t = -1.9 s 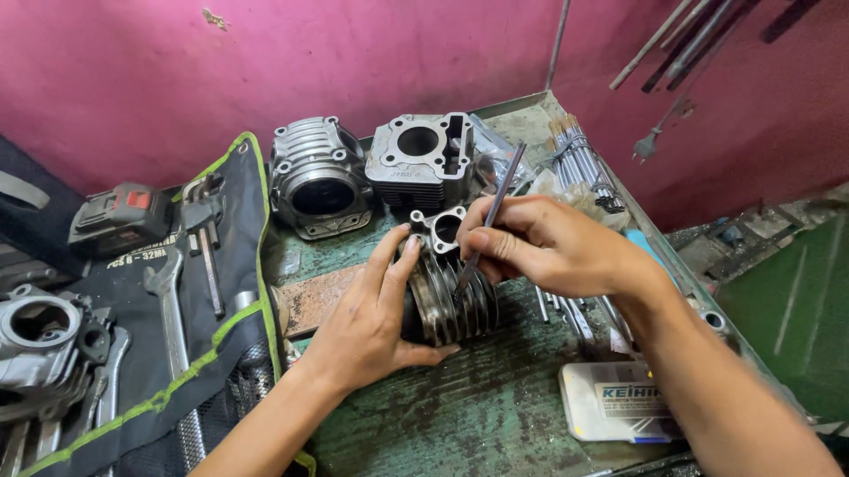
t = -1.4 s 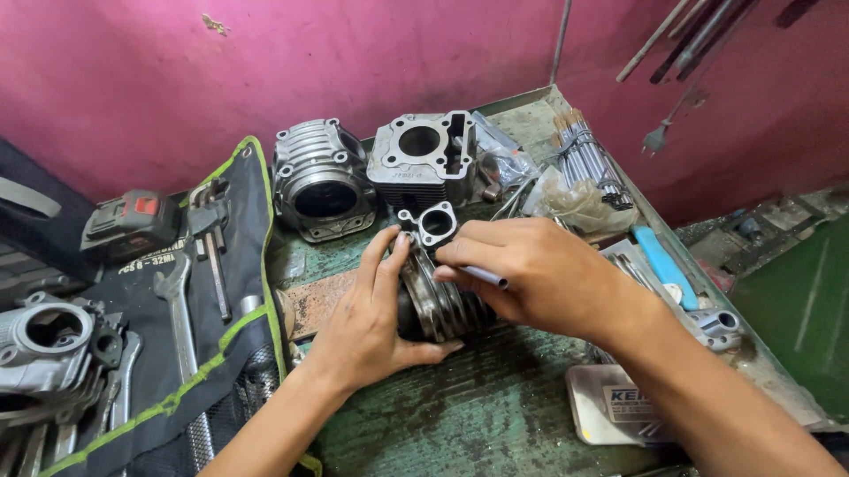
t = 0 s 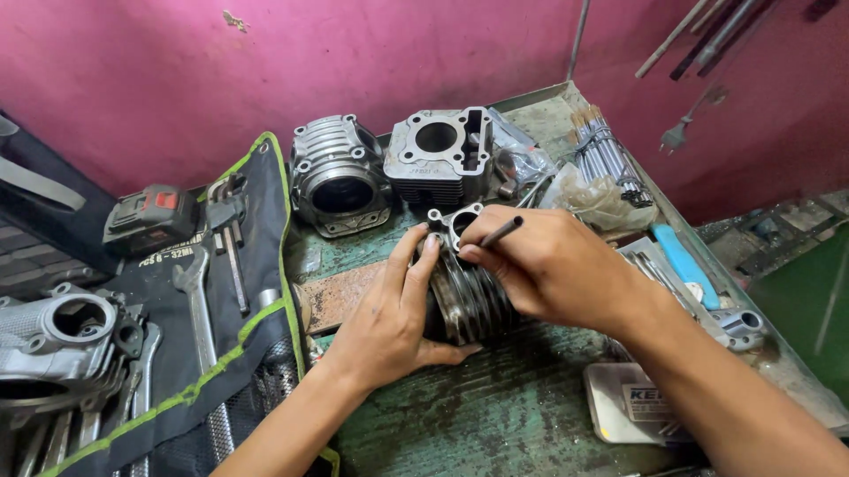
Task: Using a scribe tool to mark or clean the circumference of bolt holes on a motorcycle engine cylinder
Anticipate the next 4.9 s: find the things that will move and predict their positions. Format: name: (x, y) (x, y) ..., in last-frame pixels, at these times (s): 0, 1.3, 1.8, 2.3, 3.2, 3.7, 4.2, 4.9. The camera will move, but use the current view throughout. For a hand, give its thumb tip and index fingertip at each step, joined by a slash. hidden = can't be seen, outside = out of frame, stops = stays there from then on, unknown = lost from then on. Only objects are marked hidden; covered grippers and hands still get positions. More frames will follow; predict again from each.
thin silver brush-like scribe tool: (491, 238) (510, 199) (508, 199) (516, 189) (507, 292) (524, 190) (508, 204) (491, 255)
right hand: (469, 255)/(462, 248) (483, 214)/(483, 248) (482, 213)/(484, 244) (486, 203)/(492, 233) (453, 253)/(467, 226) (492, 199)/(488, 228) (481, 227)/(478, 240) (460, 264)/(468, 263)

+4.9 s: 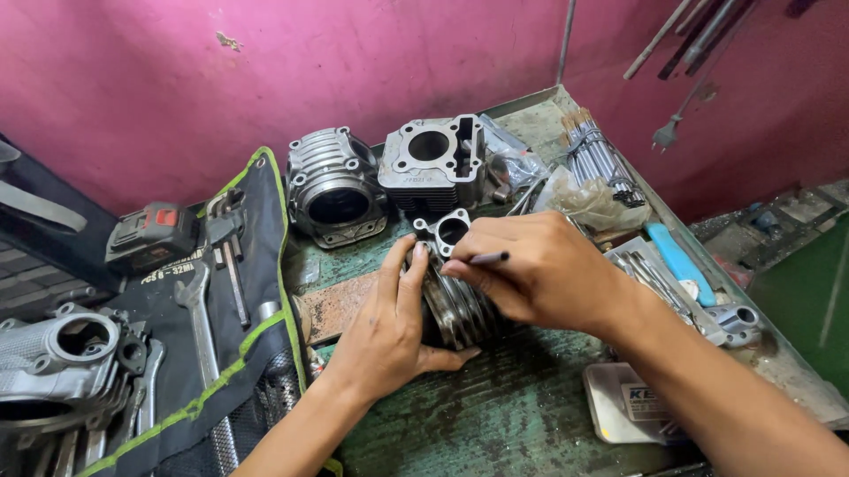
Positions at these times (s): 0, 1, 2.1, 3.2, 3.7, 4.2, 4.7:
thin silver brush-like scribe tool: (480, 260) (511, 195) (492, 240) (472, 288) (493, 211) (466, 281) (476, 277)
right hand: (450, 270)/(459, 268) (481, 202)/(479, 230) (458, 255)/(456, 257) (442, 287)/(445, 274) (444, 237)/(479, 266) (437, 292)/(463, 287) (450, 284)/(446, 275)

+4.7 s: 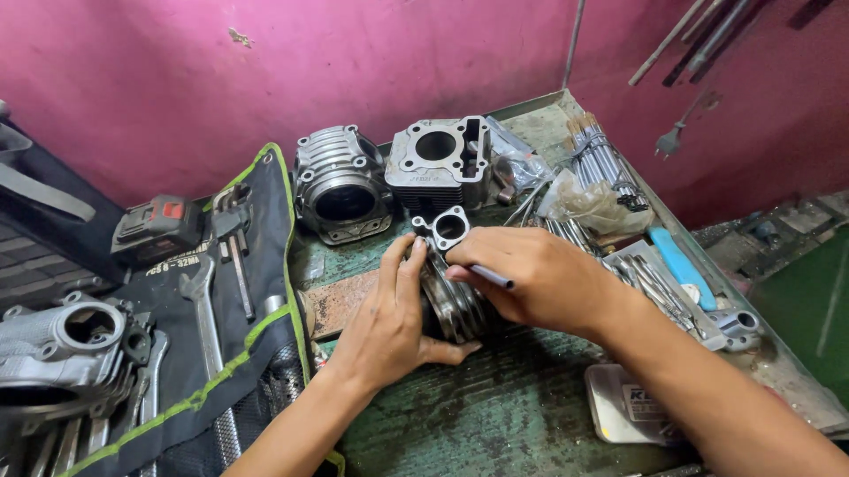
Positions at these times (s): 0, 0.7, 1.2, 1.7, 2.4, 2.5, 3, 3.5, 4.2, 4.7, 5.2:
thin silver brush-like scribe tool: (480, 272) (460, 310) (471, 215) (468, 280) (482, 293) (475, 301) (471, 240) (442, 298) (437, 268) (450, 297) (526, 217)
left hand: (473, 350)/(420, 244) (473, 343)/(397, 226) (470, 350)/(401, 227) (472, 347)/(399, 231) (475, 351)/(400, 233) (471, 354)/(399, 231) (463, 357)/(402, 229) (458, 361)/(402, 230) stops
right hand: (455, 278)/(451, 269) (433, 293)/(433, 278) (438, 238)/(453, 253) (440, 279)/(443, 277) (450, 288)/(443, 270) (444, 291)/(445, 278) (439, 245)/(440, 257) (435, 279)/(427, 274) (426, 266)/(429, 271) (440, 280)/(432, 273) (466, 235)/(454, 244)

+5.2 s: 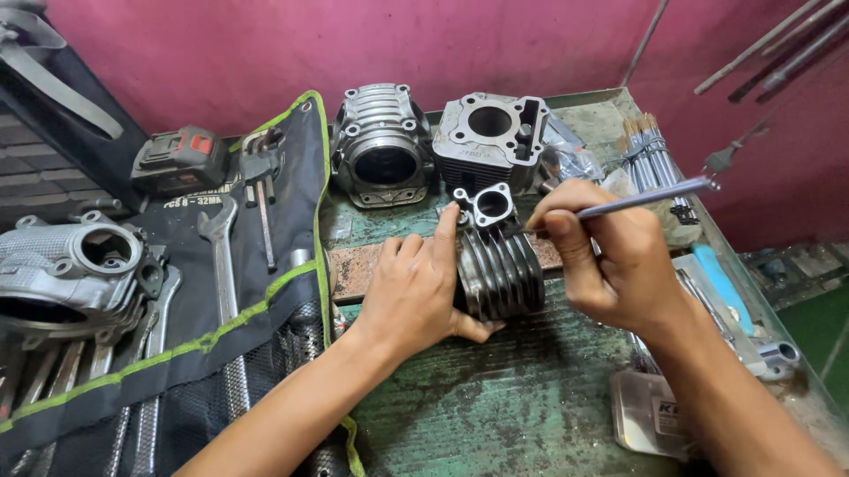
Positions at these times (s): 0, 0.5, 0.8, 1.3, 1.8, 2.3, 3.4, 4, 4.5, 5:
thin silver brush-like scribe tool: (617, 205) (594, 224) (635, 206) (597, 206) (605, 179) (559, 232) (597, 180) (606, 175) (572, 233) (564, 223)
right hand: (545, 215)/(525, 223) (540, 213)/(526, 209) (567, 200)/(557, 202) (560, 212)/(541, 213) (578, 183)/(560, 201) (532, 224)/(526, 227) (560, 189)/(548, 200) (570, 183)/(559, 196) (530, 228)/(532, 235) (526, 224)/(516, 226)

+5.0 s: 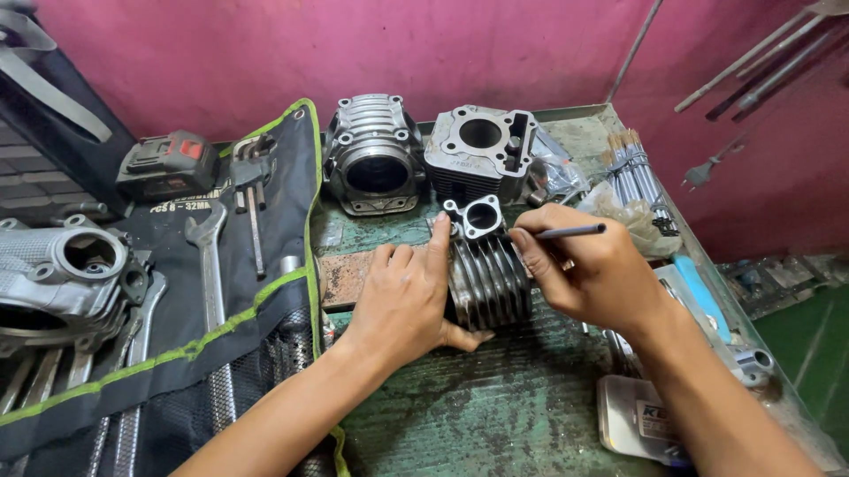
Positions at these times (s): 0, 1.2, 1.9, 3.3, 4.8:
thin silver brush-like scribe tool: (552, 233) (567, 208) (589, 212) (589, 186) (584, 197)
right hand: (516, 234)/(505, 236) (527, 221)/(523, 236) (535, 207)/(529, 219) (554, 190)/(541, 212) (531, 203)/(541, 232)

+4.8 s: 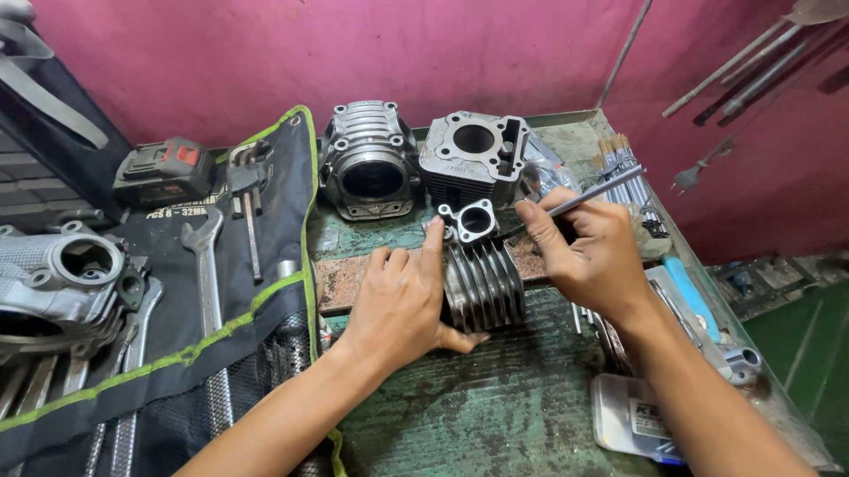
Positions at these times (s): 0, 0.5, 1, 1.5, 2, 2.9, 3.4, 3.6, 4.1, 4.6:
thin silver brush-like scribe tool: (573, 203) (516, 286) (563, 246) (575, 215) (570, 210) (536, 247) (585, 210) (592, 205) (574, 234) (565, 236)
right hand: (523, 208)/(533, 237) (503, 254)/(491, 255) (514, 231)/(506, 239) (534, 218)/(522, 236) (538, 214)/(517, 204) (509, 236)/(503, 242) (541, 209)/(533, 230) (547, 210)/(548, 244) (521, 219)/(511, 235) (523, 240)/(519, 262)

